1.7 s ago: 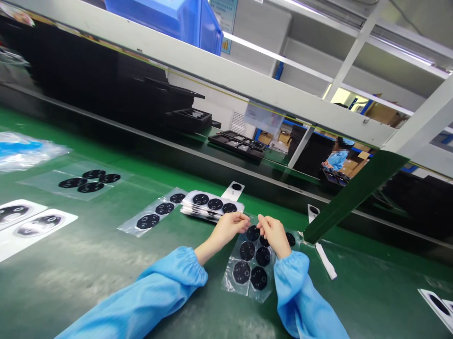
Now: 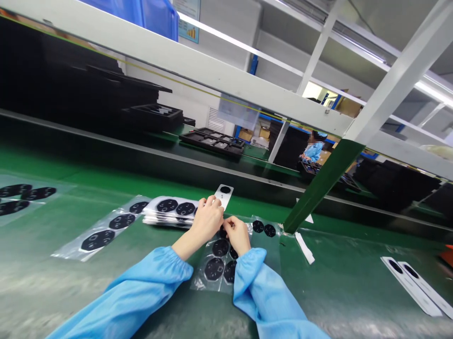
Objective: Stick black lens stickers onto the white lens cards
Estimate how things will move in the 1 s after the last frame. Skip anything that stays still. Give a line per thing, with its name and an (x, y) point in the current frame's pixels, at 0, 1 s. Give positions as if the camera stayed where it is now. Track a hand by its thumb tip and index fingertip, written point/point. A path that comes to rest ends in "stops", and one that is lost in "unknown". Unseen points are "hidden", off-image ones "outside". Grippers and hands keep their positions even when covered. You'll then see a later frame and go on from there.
left hand: (228, 212)/(227, 206) (241, 229)/(242, 220)
right hand: (223, 220)/(223, 225) (244, 253)/(240, 256)

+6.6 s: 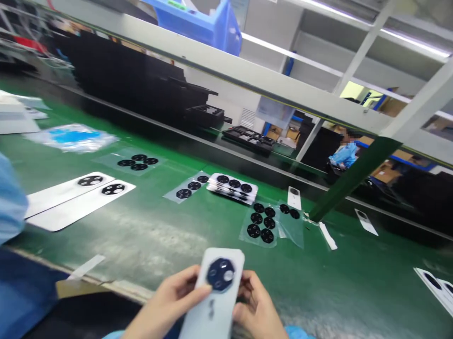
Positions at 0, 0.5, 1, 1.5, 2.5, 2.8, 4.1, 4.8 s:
white lens card: hidden (228, 284) (211, 274) (205, 272) (206, 273) (207, 272) (206, 267) (205, 271)
white lens card: hidden hidden (237, 291) (241, 290) (240, 293) (244, 293) (233, 283) (233, 282)
white lens card: (214, 299) (254, 287) (255, 289) (261, 292) (294, 292) stops
left hand: (221, 283)/(224, 279) (235, 252)/(230, 260) (214, 262)/(220, 256) (241, 296)/(240, 282) (241, 296)/(244, 281) (246, 308)/(245, 280) (221, 297)/(233, 270) (283, 338)/(287, 323)
right hand: (237, 309)/(233, 275) (260, 264)/(258, 262) (262, 260)/(261, 263) (273, 263)/(273, 269) (260, 322)/(262, 280) (269, 322)/(269, 284) (288, 329)/(291, 293) (286, 326)/(285, 297)

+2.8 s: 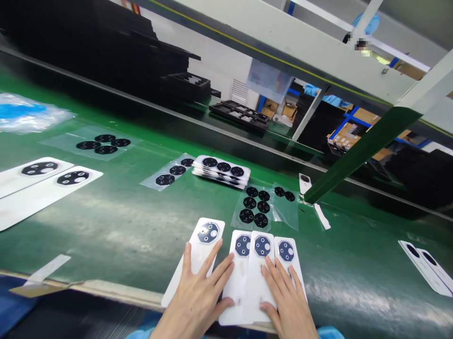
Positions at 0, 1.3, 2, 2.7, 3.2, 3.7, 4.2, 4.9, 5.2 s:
white lens card: (236, 278) (224, 270) stops
white lens card: (260, 277) (256, 277) (255, 269) stops
small black piece: hidden hidden hidden hidden (298, 304) (303, 316) (305, 311) (287, 257) (295, 252)
left hand: (238, 293)/(237, 266) (211, 286)/(223, 258) (275, 317)/(280, 302) (280, 313)/(276, 302) (294, 297)/(296, 311) (303, 325)/(298, 317) (308, 320)/(300, 310) (278, 289)/(283, 276) (277, 289)/(284, 276)
right hand: (262, 301)/(261, 268) (280, 306)/(284, 275) (278, 303)/(278, 278) (301, 204)/(301, 205) (298, 301)/(296, 313) unknown

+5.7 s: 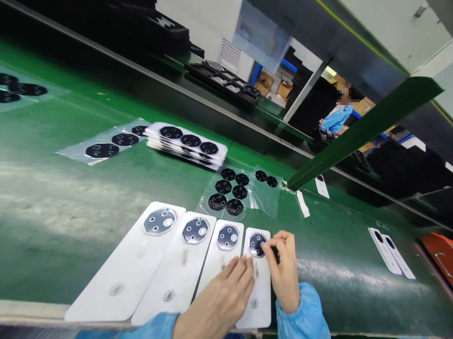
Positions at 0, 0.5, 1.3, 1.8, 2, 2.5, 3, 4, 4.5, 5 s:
small black piece: (262, 246) (263, 244) (252, 241) (252, 240) (253, 241) (246, 296) (223, 315) (225, 246) (226, 242) (237, 238)
left hand: (241, 285)/(253, 269) (241, 284)/(253, 269) (242, 284)/(254, 270) (243, 284)/(254, 269) (242, 283)/(254, 269) (244, 295)/(245, 307) (207, 316)/(221, 326) (214, 283)/(222, 268) (207, 284)/(222, 268) (205, 281)/(221, 268)
right hand: (268, 244)/(264, 248) (269, 242)/(265, 249) (262, 236)/(256, 242) (262, 238)/(255, 244) (262, 236)/(255, 242) (256, 290)/(247, 302) (229, 318)/(224, 316) (231, 243)/(225, 248) (231, 240)/(229, 247) (235, 237)/(233, 245)

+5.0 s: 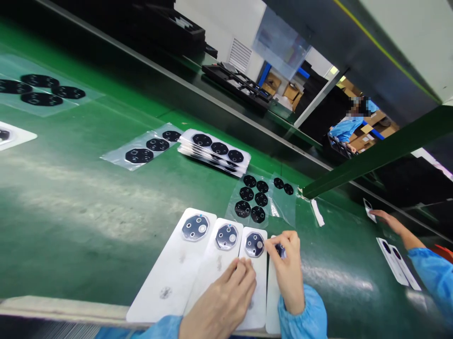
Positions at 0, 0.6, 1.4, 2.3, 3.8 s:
small black piece: (265, 244) (265, 242) (262, 236) (257, 246) (223, 241)
left hand: (242, 285)/(253, 272) (243, 283)/(253, 271) (240, 284)/(253, 271) (243, 287)/(251, 275) (210, 287)/(226, 274)
right hand: (263, 243)/(261, 251) (265, 239)/(262, 246) (264, 233)/(260, 238) (259, 238)/(259, 243) (233, 239)/(226, 245)

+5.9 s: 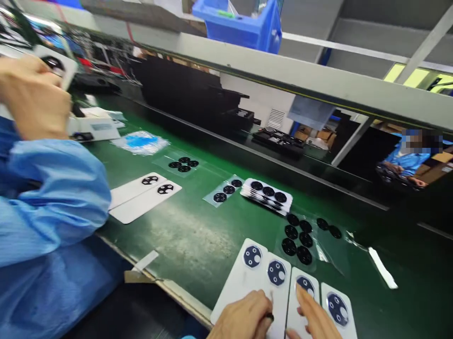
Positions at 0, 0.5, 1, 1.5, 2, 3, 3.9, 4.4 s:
small black piece: (270, 316) (283, 324) (273, 266) (275, 265) (272, 267) (254, 257) (249, 260) (250, 257)
left hand: (267, 315)/(269, 326) (282, 314)/outside (269, 305)/(276, 294) (266, 301)/(277, 294) (265, 299)/(276, 294) (252, 300)/(264, 283) (248, 294)/(258, 293) (251, 295)/(258, 293)

